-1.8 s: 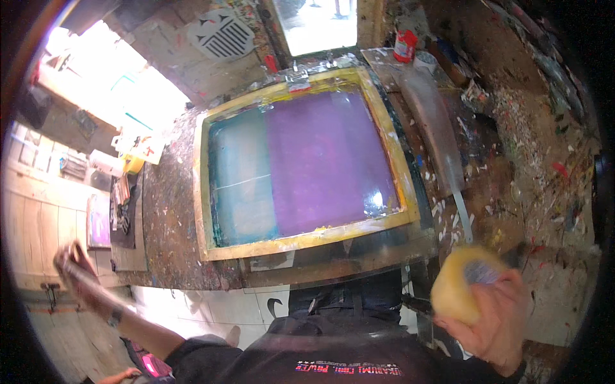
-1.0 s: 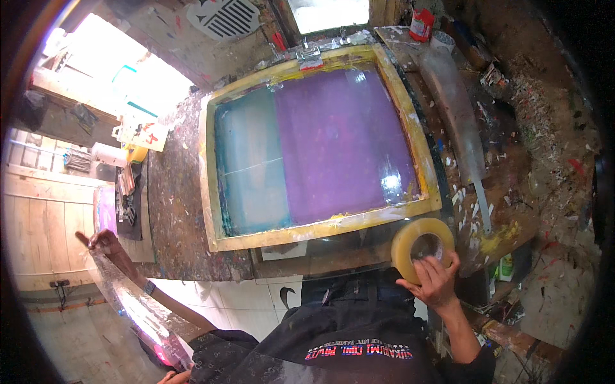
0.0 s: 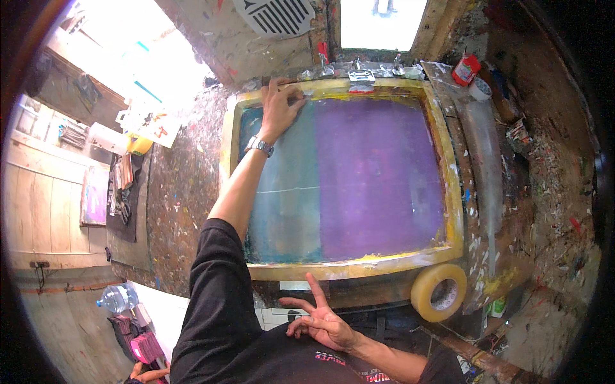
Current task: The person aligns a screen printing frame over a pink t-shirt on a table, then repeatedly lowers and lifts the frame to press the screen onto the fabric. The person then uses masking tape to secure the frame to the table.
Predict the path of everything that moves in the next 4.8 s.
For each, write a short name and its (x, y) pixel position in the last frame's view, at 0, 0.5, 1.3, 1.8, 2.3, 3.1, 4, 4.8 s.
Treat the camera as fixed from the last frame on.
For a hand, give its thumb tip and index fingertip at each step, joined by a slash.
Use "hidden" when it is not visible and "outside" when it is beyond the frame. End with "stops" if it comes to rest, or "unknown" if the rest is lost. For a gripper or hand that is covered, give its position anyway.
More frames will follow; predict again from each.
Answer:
roll of clear yellowish tape: (439, 292) (439, 292) (439, 291) (423, 297) (419, 294) (416, 293) (493, 304) (421, 297)
strip of clear tape: hidden hidden hidden hidden hidden hidden outside (272, 381)
left hand: (304, 102)/(299, 96) (315, 206)/(302, 166) (351, 324)/(370, 301) (399, 313)/(412, 291) (398, 305)/(403, 292) (396, 313)/(398, 304) (111, 339)/(105, 340) (156, 298)/(155, 300)
right hand: (306, 317)/(308, 275) (305, 313)/(305, 273) (425, 323)/(437, 303) (406, 330)/(420, 309) (402, 325)/(416, 304) (403, 327)/(412, 308) (468, 359)/(484, 326) (401, 339)/(425, 309)

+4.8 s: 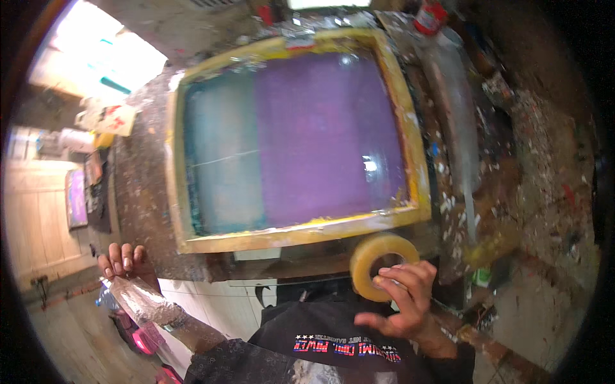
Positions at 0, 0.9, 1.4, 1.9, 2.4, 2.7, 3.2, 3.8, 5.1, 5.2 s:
roll of clear yellowish tape: (384, 266) (386, 272) (386, 272) (386, 266) (367, 272) (371, 269) (374, 263) (383, 256) (512, 320) (435, 264)
strip of clear tape: (221, 355) (317, 224) (321, 221) (317, 220) (317, 220) (317, 220) hidden hidden hidden hidden
strip of clear tape: hidden hidden hidden hidden hidden hidden hidden hidden outside (205, 377)
left hand: (109, 275)/(109, 277) (254, 232)/(237, 222) (302, 254)/(283, 226) (340, 273)/(358, 249) (332, 280)/(343, 260) (336, 279)/(338, 265) (337, 269)/(339, 256) (348, 269)/(347, 262) (85, 325)/(85, 324) (88, 323)/(88, 323)
right hand: (355, 315)/(379, 283) (394, 203)/(402, 199) (356, 253)/(370, 214) (374, 300)/(380, 277) (360, 307)/(368, 284) (361, 304)/(370, 282) (375, 300)/(379, 275) (375, 282)/(383, 255) (443, 356)/(457, 365) (403, 312)/(407, 305)

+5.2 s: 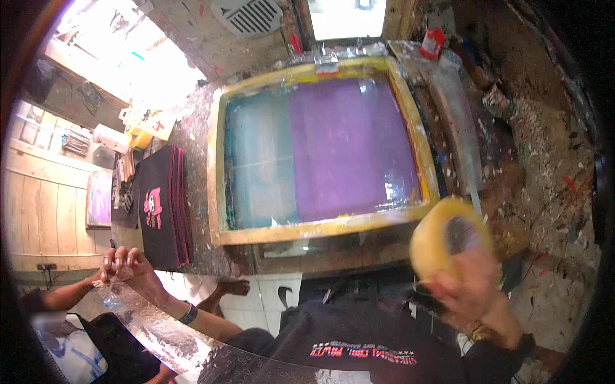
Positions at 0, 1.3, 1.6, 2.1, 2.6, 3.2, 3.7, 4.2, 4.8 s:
roll of clear yellowish tape: (452, 245) (407, 260) (407, 260) (407, 260) (407, 260) (407, 260) (407, 260) (410, 263) (392, 308)
strip of clear tape: (221, 363) (331, 83) (332, 81) (331, 82) (330, 78) (329, 80) (329, 80) (329, 80) hidden
left hand: (107, 285)/(108, 284) (278, 97)/(267, 90) (288, 96)/(281, 86) (295, 94)/(291, 86) (298, 95)/(295, 86) (303, 96)/(300, 90) (285, 104)/(266, 93) (396, 293)/(393, 246) (333, 269)/(335, 267)
right hand: (426, 293)/(431, 278) (392, 84)/(400, 63) (380, 87)/(385, 67) (370, 88)/(383, 80) (376, 84)/(382, 64) (369, 90)/(374, 74) (395, 112)/(396, 105) (394, 298)/(401, 272) (398, 316)/(388, 308)

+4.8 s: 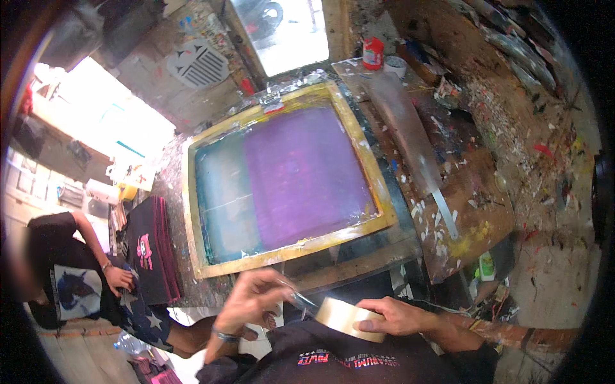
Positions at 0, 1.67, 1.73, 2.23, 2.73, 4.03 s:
roll of clear yellowish tape: (352, 320) (363, 270) stops
strip of clear tape: (306, 301) (348, 156) (350, 163) (348, 161) (349, 155) (351, 161)
left hand: (285, 292)/(287, 290) (279, 112)/(285, 108) (300, 107)/(300, 105) (317, 106)/(315, 101) (359, 192)/(344, 172) (356, 222)/(347, 182)
right hand: (356, 327)/(355, 320) (422, 250)/(413, 243) (414, 256)/(408, 246) (379, 256)/(376, 242) (377, 248)/(375, 227) (388, 205)/(388, 202)

